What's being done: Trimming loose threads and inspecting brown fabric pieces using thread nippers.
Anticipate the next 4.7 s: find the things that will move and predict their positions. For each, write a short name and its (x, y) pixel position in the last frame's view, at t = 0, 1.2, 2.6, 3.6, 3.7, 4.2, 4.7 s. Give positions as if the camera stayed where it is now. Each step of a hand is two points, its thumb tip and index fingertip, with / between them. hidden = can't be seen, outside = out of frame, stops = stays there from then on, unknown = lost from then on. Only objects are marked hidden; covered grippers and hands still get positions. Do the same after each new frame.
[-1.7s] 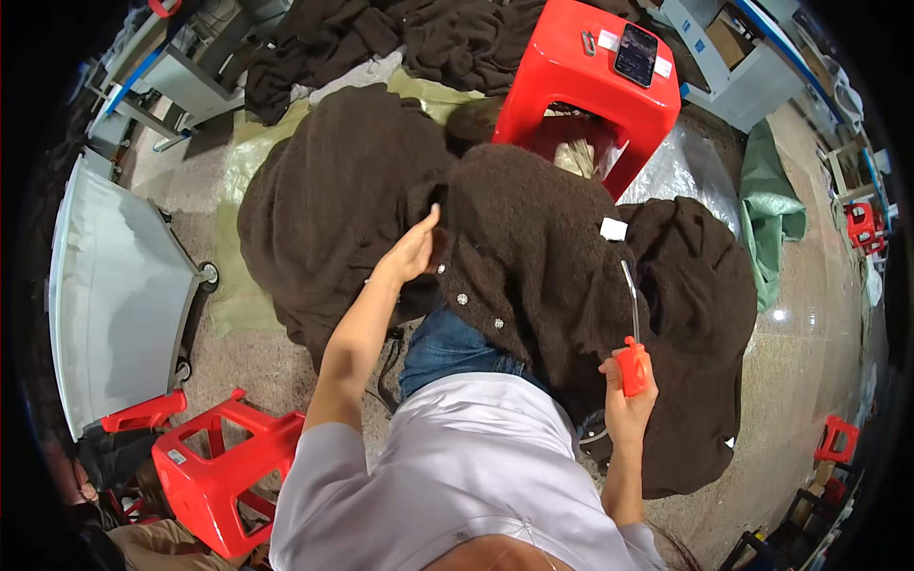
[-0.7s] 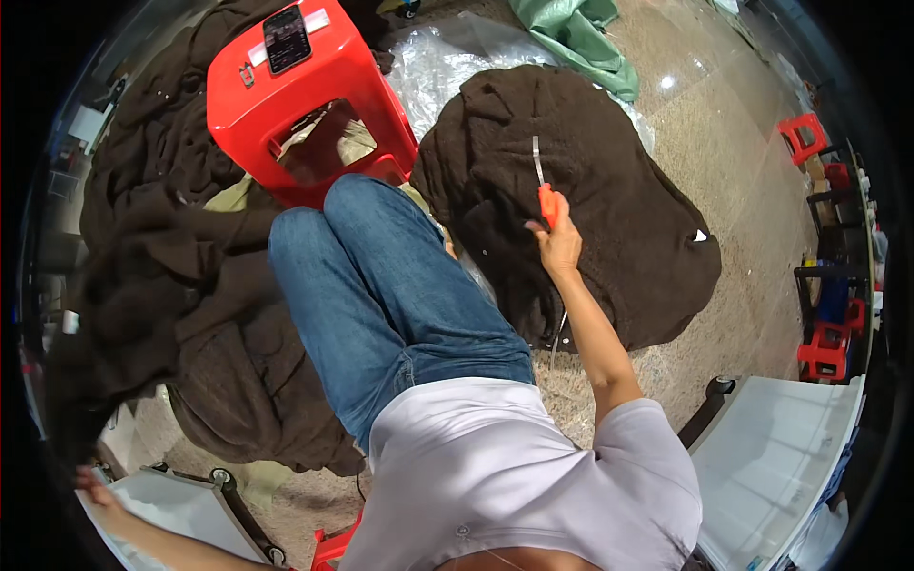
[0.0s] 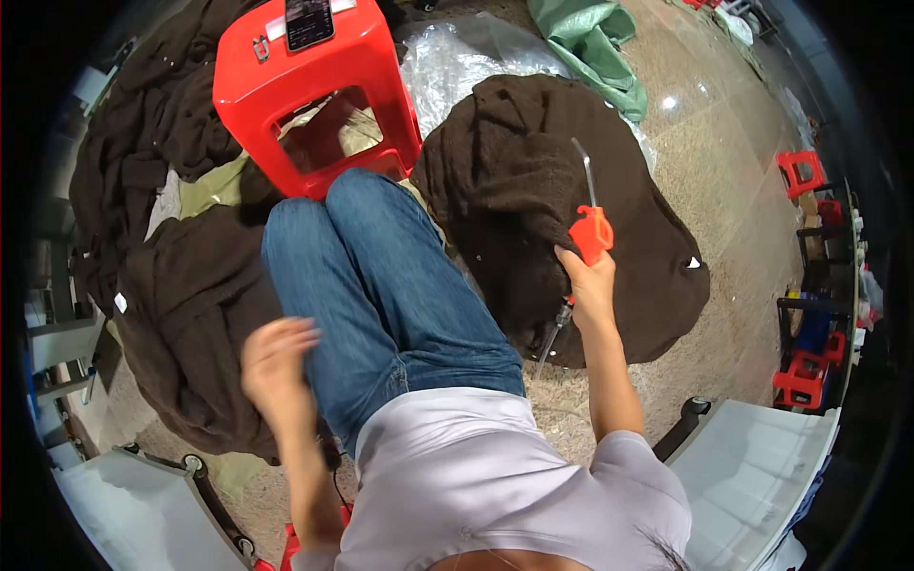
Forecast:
orange air blow gun: (590, 233) (636, 201) (463, 355) (387, 364) (388, 360) (400, 369) (423, 384)
brown knit cardigan: (550, 207) (472, 198) (356, 268) (333, 277) (333, 277) (346, 279) (329, 287)
left hand: (292, 334)/(293, 321) (298, 83)/(305, 90) (268, 312)/(288, 296) (263, 332)/(255, 313) (264, 333)/(256, 314) (277, 335)/(271, 320) (293, 354)/(289, 343)
right hand: (558, 250)/(564, 235) (608, 210)/(622, 166) (475, 372)/(425, 324) (378, 384)/(396, 364) (378, 382)/(395, 362) (394, 386)/(410, 371) (420, 399)/(432, 382)

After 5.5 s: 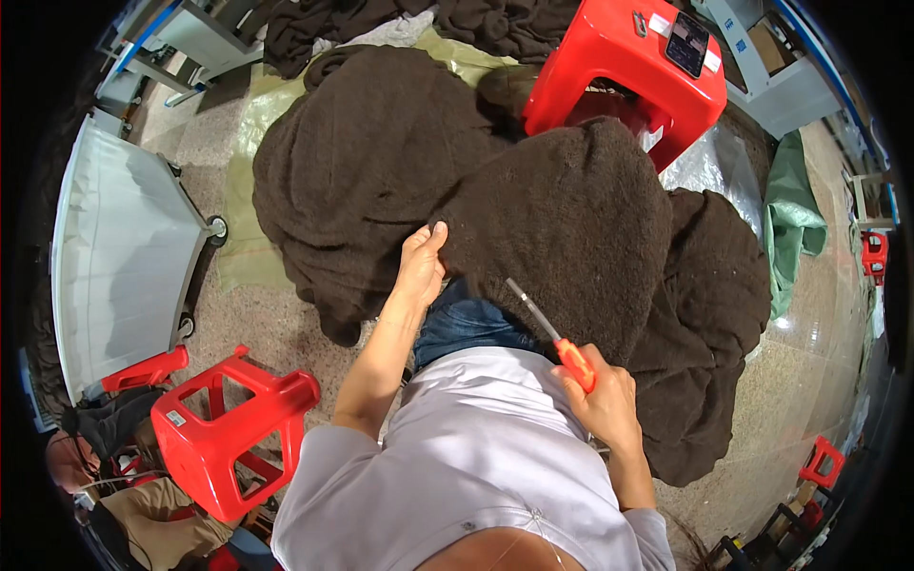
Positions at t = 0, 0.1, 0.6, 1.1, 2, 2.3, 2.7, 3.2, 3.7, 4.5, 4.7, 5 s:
orange air blow gun: (574, 363) (572, 364) (560, 341) (551, 331) (704, 338) (727, 339) (646, 340) (556, 365) (587, 370) (590, 385) stops
brown knit cardigan: (557, 228) (558, 230) (559, 227) (562, 222) (541, 210) (525, 136) (573, 218) (572, 231) (588, 232) stops
left hand: (442, 223)/(457, 222) (449, 226)/(462, 218) (458, 233)/(458, 205) (461, 211)/(467, 200) (345, 100)/(342, 98) outside (457, 242)/(461, 226) (453, 223)/(474, 237) (508, 248)/(503, 225) (487, 246)/(483, 250) (492, 245)/(490, 245) (520, 251)/(509, 239)
right hand: (559, 373)/(577, 364) (558, 372)/(575, 363) (546, 351)/(563, 343) (538, 338)/(557, 333) (690, 327)/(693, 320) (711, 323)/(720, 312) (629, 338)/(640, 335) (544, 371)/(557, 360) (572, 371)/(586, 360) (573, 386)/(587, 378) stops

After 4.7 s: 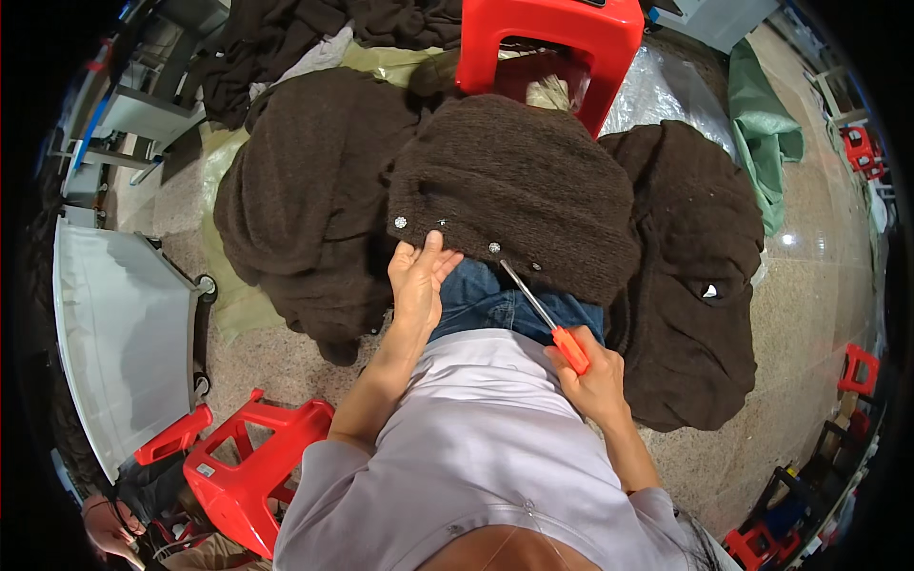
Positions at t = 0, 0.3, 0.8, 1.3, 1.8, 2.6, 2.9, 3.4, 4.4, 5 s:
orange air blow gun: (570, 348) (573, 345) (583, 358) (603, 371) (640, 341) (688, 281) (643, 257) (658, 296) (532, 309) (541, 266)
brown knit cardigan: (514, 190) (518, 191) (519, 191) (520, 189) (520, 204) (335, 177) (297, 176) (307, 166) stops
brown knit cardigan: (688, 271) (688, 271) (688, 271) (688, 271) (688, 271) (688, 271) (688, 271) (706, 261) (524, 190) (505, 185)
left hand: (433, 232)/(433, 233) (461, 230)/(451, 222) (488, 241)/(498, 249) (521, 246)/(522, 244) (439, 245)/(441, 269) unknown
right hand: (552, 352)/(566, 342) (554, 349)/(568, 339) (566, 360)/(581, 352) (587, 371)/(603, 367) (619, 330)/(623, 332) (682, 281)/(694, 275) (633, 268)/(653, 263) (644, 302)/(659, 283) (522, 334)/(527, 296) (517, 277)/(539, 268)

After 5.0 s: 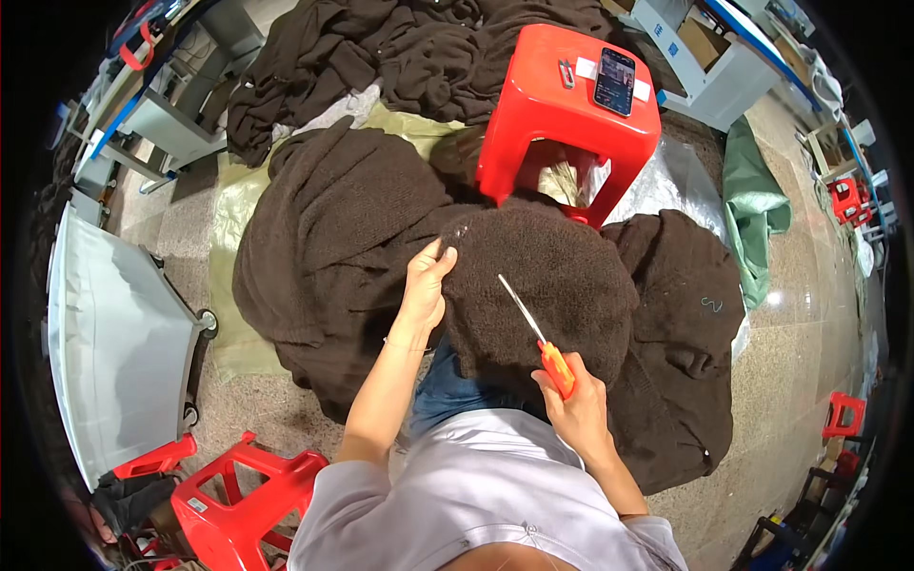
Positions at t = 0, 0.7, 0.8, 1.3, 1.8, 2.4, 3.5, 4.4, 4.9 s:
orange air blow gun: (557, 367) (585, 337) (590, 331) (575, 354) (571, 351) (575, 353) (612, 352) (637, 325) (627, 334)
brown knit cardigan: (531, 293) (575, 288) (578, 287) (575, 285) (574, 286) (572, 290) (582, 286) (494, 276) (530, 290)
left hand: (456, 249)/(464, 232) (518, 242)/(525, 232) (520, 244)/(528, 234) (494, 278)/(493, 265) (493, 276)/(499, 265) (488, 277)/(494, 270) (518, 340)/(512, 325) (345, 259)/(354, 272) (430, 304)/(422, 297)
right hand: (537, 375)/(555, 368) (567, 342)/(583, 343) (574, 337)/(588, 337) (568, 360)/(583, 357) (562, 357)/(578, 354) (563, 360)/(577, 357) (598, 354)/(609, 353) (626, 328)/(638, 328) (612, 344)/(633, 321)

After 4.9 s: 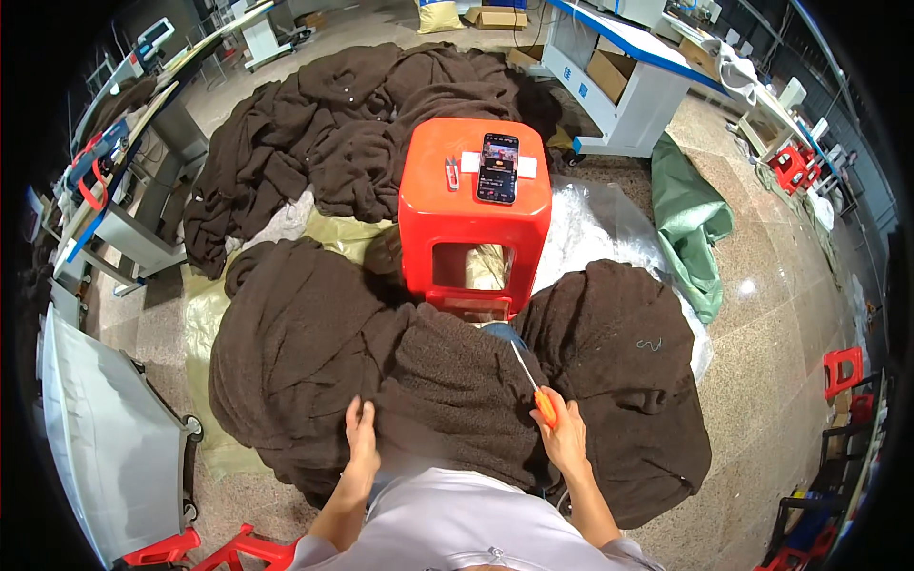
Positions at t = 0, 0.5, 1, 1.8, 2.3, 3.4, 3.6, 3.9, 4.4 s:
orange air blow gun: (544, 407) (579, 421) (581, 401) (454, 434) (480, 446) (490, 455) (495, 455) (492, 461) (501, 453)
left hand: (369, 410)/(365, 402) (316, 342)/(324, 335) (359, 363)/(368, 357) (362, 367)/(377, 375) (377, 369)/(376, 368) (390, 387)/(387, 380) (390, 395)/(385, 384) (385, 381)/(381, 375) (422, 426)/(422, 415)
right hand: (531, 419)/(548, 394) (554, 439)/(556, 417) (563, 399)/(575, 382) (442, 442)/(456, 432) (468, 452)/(477, 441) (474, 463)/(484, 452) (482, 461)/(492, 450) (480, 467)/(490, 459) (488, 457)/(498, 449)

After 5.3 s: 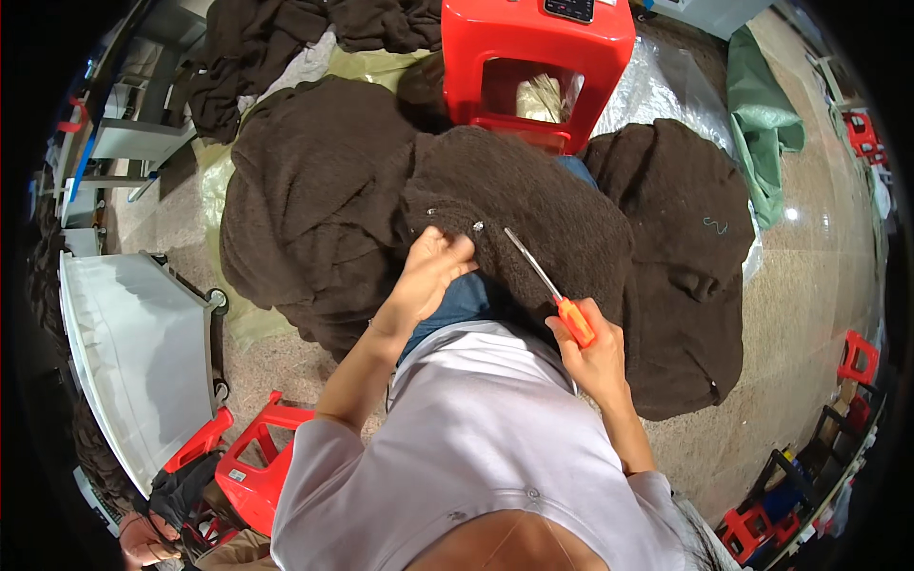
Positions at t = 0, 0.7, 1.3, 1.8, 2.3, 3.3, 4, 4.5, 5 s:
orange air blow gun: (574, 320) (657, 296) (652, 286) (663, 293) (637, 300) (588, 382) (536, 270) (547, 279) (547, 271)
brown knit cardigan: (521, 221) (514, 235) (484, 214) (262, 153) (334, 184) (310, 191) stops
brown knit cardigan: (678, 257) (678, 257) (678, 257) (678, 257) (678, 257) (670, 265) (534, 210) (536, 222) (531, 224)
left hand: (463, 231)/(463, 231) (494, 344)/(501, 341) (295, 139)/(300, 122) (89, 232)/(77, 223) (249, 259)/(232, 264) (686, 123)/(692, 124) (459, 174)/(466, 158) (450, 185)/(457, 169) (454, 199)/(460, 172)
right hand: (553, 321)/(569, 315) (634, 287)/(640, 283) (645, 284)/(664, 273) (648, 293)/(677, 287) (623, 309)/(644, 304) (570, 387)/(578, 370) (521, 280)/(543, 276) (533, 282)/(552, 281) (528, 279)/(551, 284)

